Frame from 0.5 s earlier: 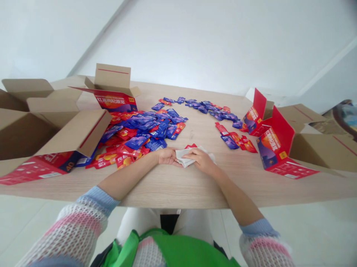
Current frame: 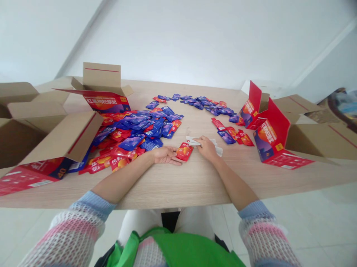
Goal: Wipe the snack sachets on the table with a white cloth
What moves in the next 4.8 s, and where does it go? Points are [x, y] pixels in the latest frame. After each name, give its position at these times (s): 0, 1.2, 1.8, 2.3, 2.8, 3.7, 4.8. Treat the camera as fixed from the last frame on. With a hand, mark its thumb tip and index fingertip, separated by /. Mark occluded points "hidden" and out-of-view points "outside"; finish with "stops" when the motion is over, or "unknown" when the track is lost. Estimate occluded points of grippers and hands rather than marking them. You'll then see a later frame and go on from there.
white cloth: [203, 145] [185, 154] [200, 144] [194, 146] [196, 143] [211, 135] [199, 140]
left hand: [178, 157]/[185, 154] [180, 160]/[186, 153] [178, 160]/[186, 155] [179, 158]/[185, 154] [179, 157]/[185, 155] [176, 150]/[177, 147] [178, 164]/[179, 161]
right hand: [198, 144]/[193, 140] [187, 156]/[181, 152] [197, 144]/[197, 142] [190, 146]/[192, 144] [196, 144]/[196, 141] [211, 134]/[214, 133] [201, 142]/[202, 137]

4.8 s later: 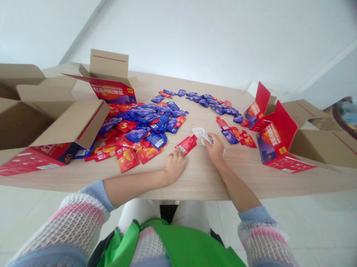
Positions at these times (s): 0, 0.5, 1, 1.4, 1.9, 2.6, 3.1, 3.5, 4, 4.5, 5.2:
white cloth: [204, 137] [198, 143] [208, 139] [195, 147] [209, 138] [196, 141] [201, 138] [193, 143] [200, 138] [193, 142] [195, 143]
right hand: [205, 139]/[206, 135] [197, 144]/[196, 137] [209, 140]/[207, 132] [193, 149]/[183, 146] [205, 139]/[199, 132] [189, 151]/[182, 145] [192, 145]/[188, 136] [191, 149]/[188, 144] [190, 144]/[187, 135] [188, 154]/[182, 145] [189, 153]/[183, 144]

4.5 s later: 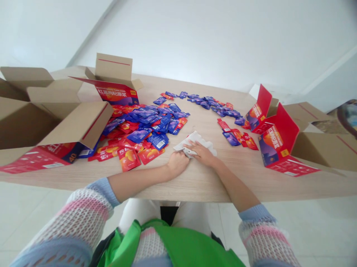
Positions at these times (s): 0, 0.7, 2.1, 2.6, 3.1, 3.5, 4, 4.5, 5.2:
white cloth: [194, 144] [196, 144] [198, 148] [208, 143] [195, 141] [208, 140] [196, 141] [202, 143] [215, 142]
red snack sachet: hidden hidden [185, 142] [186, 145] [183, 147] [187, 143] [184, 147] [190, 148] [172, 131]
left hand: [184, 159]/[184, 159] [181, 156]/[180, 157] [182, 160]/[181, 161] [181, 158]/[181, 159] [183, 158]/[183, 158] [182, 156]/[182, 156] [181, 159]/[181, 158] [190, 155]/[186, 146] [166, 131]/[167, 129]
right hand: [189, 155]/[183, 147] [190, 154]/[184, 145] [190, 158]/[186, 149] [200, 143]/[200, 138] [185, 152]/[183, 140] [201, 139]/[202, 137] [188, 149]/[185, 140] [196, 144]/[197, 137] [208, 140]/[211, 135]

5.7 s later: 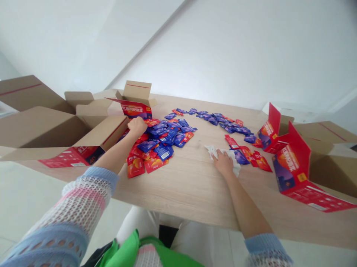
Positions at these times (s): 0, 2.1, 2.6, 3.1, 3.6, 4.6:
white cloth: [223, 157] [227, 153] [226, 156] [220, 155] [225, 151] [204, 160]
red snack sachet: [231, 142] hidden hidden [199, 163] [202, 165] [190, 161]
left hand: [144, 125]/[139, 123] [218, 142]/[218, 140] unknown
right hand: [213, 155]/[216, 150] [237, 147]/[234, 146] [239, 150]/[235, 149] [231, 150]/[228, 146] [220, 151]/[223, 144] [192, 166]/[189, 156]

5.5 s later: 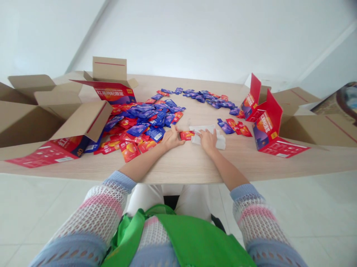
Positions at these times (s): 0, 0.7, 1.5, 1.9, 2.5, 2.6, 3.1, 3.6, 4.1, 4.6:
white cloth: [208, 136] [196, 137] [208, 131] [194, 138] [211, 133] [214, 128] [195, 135] [193, 137] [211, 129] [200, 134]
red snack sachet: [187, 136] [181, 141] [187, 136] [187, 136] [187, 136] [188, 136] [181, 138] [184, 137] [188, 137] [184, 138]
left hand: [184, 141]/[179, 129] [185, 143]/[176, 127] [185, 143]/[174, 124] [185, 141]/[174, 121] [186, 143]/[173, 122] [186, 143]/[173, 121] [186, 142]/[173, 121] [186, 143]/[175, 121] [186, 143]/[175, 121] [186, 144]/[177, 124]
right hand: [198, 133]/[198, 132] [186, 140]/[183, 134] [208, 124]/[207, 125] [185, 140]/[183, 136] [207, 127]/[209, 128] [214, 124]/[215, 125] [185, 135]/[184, 131] [191, 135]/[191, 139] [211, 124]/[210, 127] [188, 137]/[185, 132]

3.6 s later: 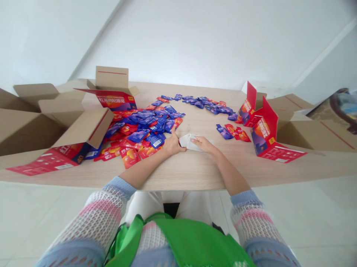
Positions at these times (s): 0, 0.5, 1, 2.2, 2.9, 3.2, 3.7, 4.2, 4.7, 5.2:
white cloth: [192, 142] [210, 135] [199, 140] [191, 141] [213, 135] [201, 140] [191, 143] [212, 137] [192, 142] [206, 139]
red snack sachet: [184, 143] [188, 142] [184, 144] [185, 147] [188, 141] [187, 142] [195, 137] [190, 141] [197, 138] [189, 142]
right hand: [191, 140]/[191, 144] [211, 129]/[209, 132] [188, 143]/[185, 138] [182, 144]/[182, 145] [210, 131]/[211, 134] [195, 137]/[196, 135] [186, 142]/[185, 145] [210, 131]/[211, 136] [184, 149]/[180, 139] [199, 139]/[196, 133]

